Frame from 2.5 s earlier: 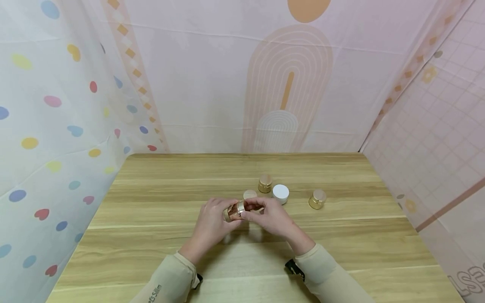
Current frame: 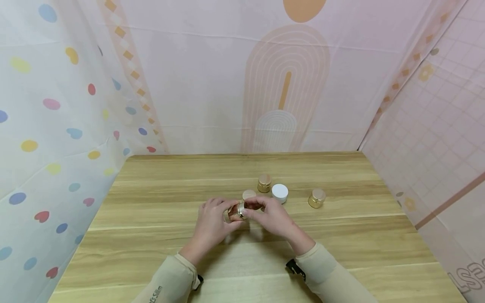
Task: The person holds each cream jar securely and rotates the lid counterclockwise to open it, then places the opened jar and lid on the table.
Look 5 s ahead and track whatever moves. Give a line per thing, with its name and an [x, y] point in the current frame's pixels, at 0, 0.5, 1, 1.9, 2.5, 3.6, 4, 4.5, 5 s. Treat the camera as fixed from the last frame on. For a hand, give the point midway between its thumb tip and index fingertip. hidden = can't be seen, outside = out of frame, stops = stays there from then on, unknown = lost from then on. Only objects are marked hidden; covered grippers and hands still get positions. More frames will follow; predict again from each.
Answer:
gold cream jar: [233, 213] [233, 213] [233, 213] [233, 214] [234, 214] [232, 214] [220, 204] [202, 189] [195, 188]
gold jar lid: [242, 210] [242, 210] [242, 210] [242, 211] [243, 212] [243, 209] [246, 199] [225, 187] [212, 188]
left hand: [230, 211] [230, 212] [229, 211] [230, 213] [231, 213] [228, 212] [213, 203] [194, 189] [188, 187]
right hand: [231, 206] [233, 205] [232, 207] [232, 208] [234, 208] [233, 207] [233, 199] [212, 187] [203, 191]

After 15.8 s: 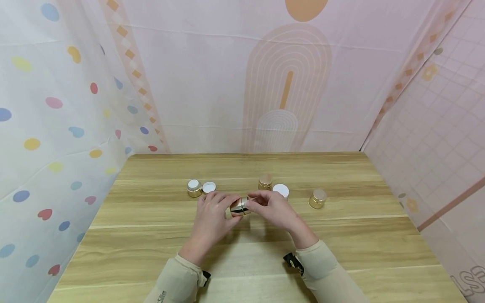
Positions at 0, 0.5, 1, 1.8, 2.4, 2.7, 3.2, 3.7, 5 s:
gold cream jar: [236, 209] [236, 208] [236, 209] [236, 209] [232, 209] [232, 208] [229, 203] [219, 205] [193, 204]
gold jar lid: [245, 205] [246, 205] [246, 206] [245, 205] [245, 204] [248, 203] [250, 202] [245, 205] [212, 203]
left hand: [230, 206] [230, 206] [231, 206] [229, 206] [227, 207] [225, 206] [221, 202] [211, 203] [185, 204]
right hand: [235, 199] [235, 202] [235, 201] [234, 202] [234, 204] [235, 202] [235, 200] [232, 205] [202, 205]

